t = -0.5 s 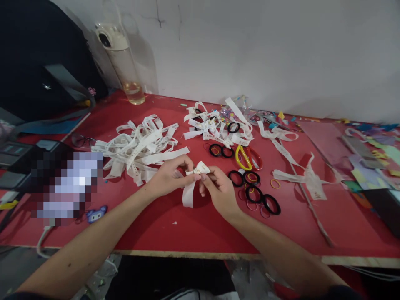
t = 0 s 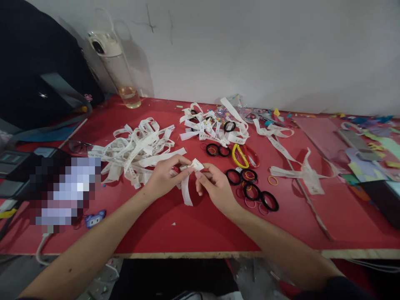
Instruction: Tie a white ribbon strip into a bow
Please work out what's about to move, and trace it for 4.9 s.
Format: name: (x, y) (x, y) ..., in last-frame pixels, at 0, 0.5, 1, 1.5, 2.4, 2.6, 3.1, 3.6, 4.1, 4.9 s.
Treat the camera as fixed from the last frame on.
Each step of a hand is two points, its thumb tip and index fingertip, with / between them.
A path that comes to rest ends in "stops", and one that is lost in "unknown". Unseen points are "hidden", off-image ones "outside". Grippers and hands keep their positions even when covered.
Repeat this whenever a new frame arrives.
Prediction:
white ribbon bow: (193, 168) (194, 169) (198, 169) (196, 173) (197, 180) (196, 180) (193, 171) (193, 167) (192, 167) (198, 168)
left hand: (192, 169)/(191, 166) (193, 172)/(187, 167) (195, 177)/(194, 170) (195, 180)/(190, 181) (197, 186)/(189, 189) (197, 185)/(188, 189) (194, 176)/(183, 177) (190, 168)/(181, 171) (189, 166)/(181, 172) (195, 175)/(191, 176)
right hand: (197, 172)/(195, 171) (198, 171)/(195, 175) (201, 170)/(198, 174) (201, 171)/(198, 166) (199, 175)/(195, 175) (200, 175)/(197, 176) (197, 174)/(198, 179) (196, 175)/(196, 183) (198, 177)/(194, 171) (201, 168)/(198, 166)

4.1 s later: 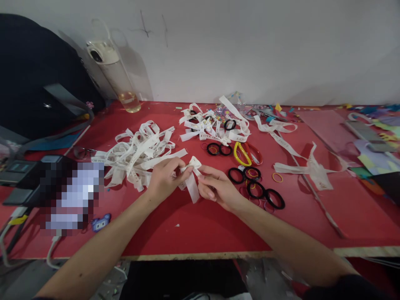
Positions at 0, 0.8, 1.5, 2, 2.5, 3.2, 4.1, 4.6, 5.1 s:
white ribbon bow: (193, 167) (199, 169) (200, 172) (199, 174) stops
left hand: (190, 167)/(182, 173) (196, 175)/(192, 177) (200, 183)/(195, 181) (199, 185)/(192, 187) (199, 185)/(193, 187) (199, 183)/(192, 184) stops
right hand: (199, 177)/(195, 172) (202, 168)/(199, 167) (206, 165)/(203, 161) (203, 170)/(200, 171) stops

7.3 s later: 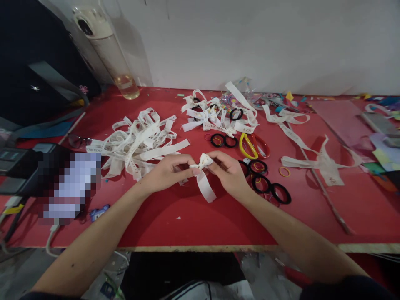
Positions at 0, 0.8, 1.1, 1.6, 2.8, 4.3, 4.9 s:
white ribbon bow: (202, 166) (203, 167) (203, 168) (202, 169) (196, 158) stops
left hand: (203, 172)/(195, 175) (203, 174)/(196, 179) (204, 174)/(196, 180) (202, 173)/(193, 179) (197, 160)/(192, 163) stops
right hand: (206, 161)/(202, 161) (204, 164)/(200, 162) (205, 162)/(202, 164) (203, 165)/(200, 167) (203, 164)/(202, 159) (204, 164)/(200, 170) (202, 166)/(204, 173)

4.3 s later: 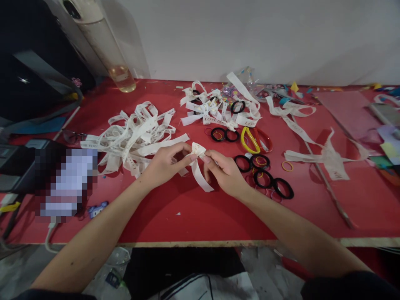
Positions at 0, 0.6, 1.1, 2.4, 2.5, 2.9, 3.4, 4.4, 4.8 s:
right hand: (204, 159)/(200, 165) (202, 161)/(204, 168) (202, 161)/(203, 167) (202, 161)/(204, 167) (202, 161)/(204, 167) (203, 162)/(205, 168) (203, 161)/(205, 169) (202, 162)/(207, 169) (203, 163)/(209, 170)

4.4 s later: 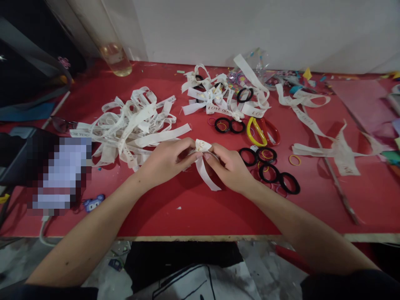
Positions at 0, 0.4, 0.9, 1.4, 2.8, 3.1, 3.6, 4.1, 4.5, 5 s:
white ribbon bow: (202, 150) (202, 151) (202, 152) (202, 150) (199, 146) (202, 147) (207, 150) (210, 152) (213, 154) (209, 157)
left hand: (200, 155)/(190, 158) (200, 156)/(191, 158) (199, 156)/(191, 158) (199, 154)/(193, 155) (196, 147)/(192, 148) (201, 150)/(195, 148) (200, 152)/(203, 145) (204, 155)/(197, 154) (207, 165)/(206, 164) (206, 166)/(197, 164)
right hand: (205, 155)/(210, 162) (206, 156)/(212, 163) (205, 156)/(210, 162) (206, 155)/(206, 159) (206, 155)/(199, 155) (207, 153)/(201, 152) (212, 147)/(208, 156) (205, 154)/(206, 155) (209, 152)/(204, 153) (205, 157)/(205, 163)

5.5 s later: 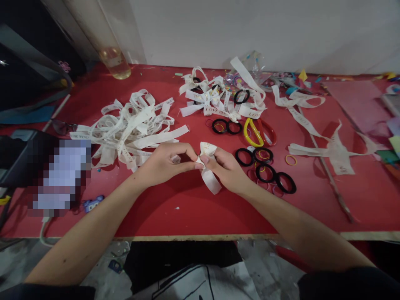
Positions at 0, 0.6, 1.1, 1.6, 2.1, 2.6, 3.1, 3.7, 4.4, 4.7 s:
left hand: (203, 165)/(195, 166) (203, 166)/(197, 167) (203, 166)/(197, 167) (203, 166)/(196, 166) (201, 165)/(196, 165) (203, 166)/(196, 167) (202, 164)/(203, 166) (201, 163)/(203, 166) (202, 165)/(203, 164) (203, 166)/(201, 169)

